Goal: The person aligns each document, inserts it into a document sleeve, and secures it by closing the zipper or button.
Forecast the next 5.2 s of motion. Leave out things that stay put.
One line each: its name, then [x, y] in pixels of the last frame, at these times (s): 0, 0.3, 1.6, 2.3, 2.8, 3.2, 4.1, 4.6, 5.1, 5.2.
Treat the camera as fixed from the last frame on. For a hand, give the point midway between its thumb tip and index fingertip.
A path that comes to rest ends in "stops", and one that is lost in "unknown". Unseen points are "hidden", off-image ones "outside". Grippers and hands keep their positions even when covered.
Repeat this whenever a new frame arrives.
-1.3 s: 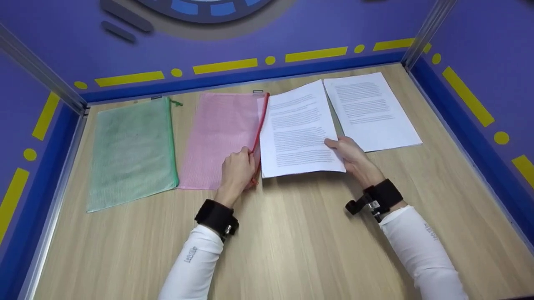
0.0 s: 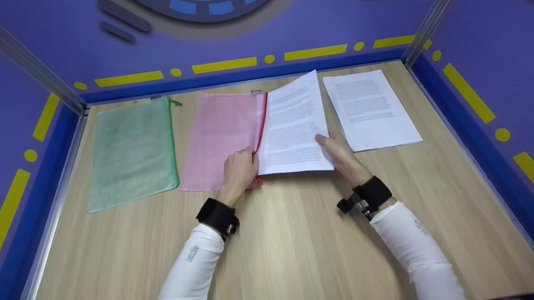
pink zipper document sleeve: [224, 140] [225, 140] [228, 139] [229, 140] [229, 140] [231, 141] [235, 144] stops
white printed document: [291, 127] [290, 128] [268, 135] [267, 136] [258, 138] [246, 136] [235, 141] stops
left hand: [257, 159] [257, 158] [256, 155] [258, 155] [258, 155] [260, 155] [267, 156] [267, 155] [275, 164] [275, 166]
right hand: [317, 139] [315, 139] [297, 144] [305, 148] [294, 149] [281, 148] [269, 152] [283, 144] [298, 141] [299, 140]

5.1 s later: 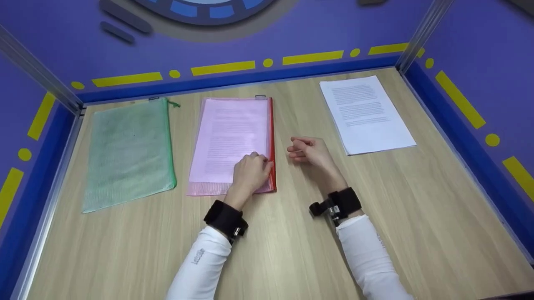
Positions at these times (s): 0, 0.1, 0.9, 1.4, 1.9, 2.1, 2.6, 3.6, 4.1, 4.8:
left hand: [272, 166] [273, 168] [271, 185] [271, 184] [264, 167] [261, 162] [260, 154] [264, 159] stops
right hand: [296, 143] [296, 143] [301, 140] [300, 142] [299, 142] [297, 142] [290, 145] [267, 162] [271, 159] [276, 157]

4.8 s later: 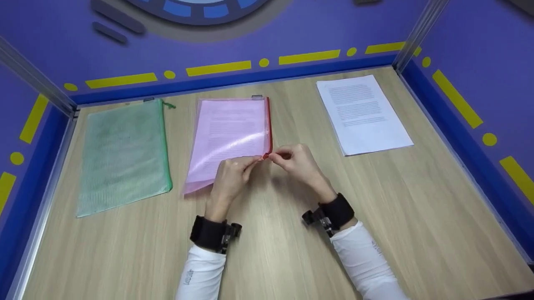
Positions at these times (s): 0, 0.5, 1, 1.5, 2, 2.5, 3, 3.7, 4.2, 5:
pink zipper document sleeve: [231, 142] [235, 145] [239, 143] [254, 135] [257, 133] [257, 133] [257, 133] [253, 135] [251, 136] [257, 132]
white printed document: [230, 139] [235, 141] [239, 139] [256, 132] [258, 131] [259, 130] [259, 131] [255, 133] [254, 134] [258, 131]
left hand: [262, 164] [263, 164] [261, 164] [253, 161] [238, 158] [226, 156] [217, 155] [205, 155] [202, 154] [229, 156]
right hand: [273, 159] [276, 157] [280, 154] [294, 149] [300, 148] [305, 146] [310, 144] [323, 142] [325, 140] [300, 145]

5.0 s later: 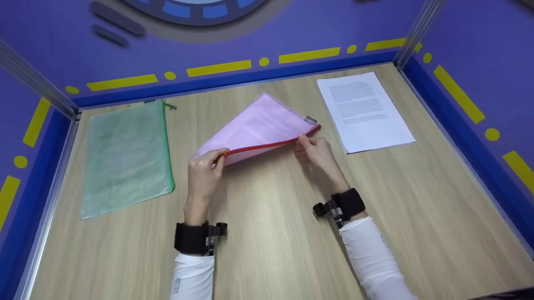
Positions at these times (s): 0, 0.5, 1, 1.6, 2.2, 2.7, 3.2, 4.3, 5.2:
pink zipper document sleeve: [258, 132] [265, 132] [268, 134] [282, 136] [286, 138] [283, 139] [285, 136] [289, 126] [291, 127]
white printed document: [259, 130] [265, 130] [268, 131] [281, 133] [285, 134] [281, 135] [284, 132] [288, 123] [289, 123]
left hand: [231, 155] [274, 173] [274, 174] [251, 168] [266, 179] [269, 183] [273, 182] [281, 171] [209, 177]
right hand: [301, 143] [288, 148] [295, 149] [318, 142] [325, 140] [305, 160] [312, 157] [316, 154] [297, 149]

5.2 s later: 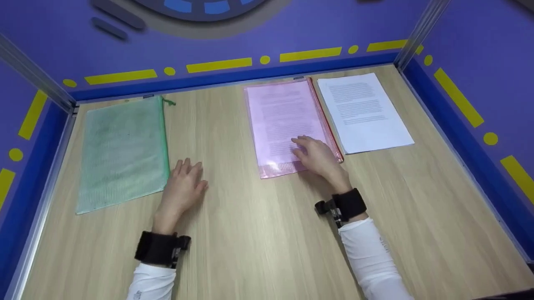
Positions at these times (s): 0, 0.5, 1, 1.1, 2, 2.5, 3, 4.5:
green zipper document sleeve: [124, 152] [124, 152] [132, 152] [138, 151] [166, 149] [166, 150] [167, 150] [209, 151]
left hand: [207, 174] [153, 187] [163, 187] [169, 186] [198, 188] [191, 196] [190, 194] [251, 173]
right hand: [296, 148] [291, 150] [293, 150] [292, 151] [292, 151] [291, 152] [290, 152] [268, 152]

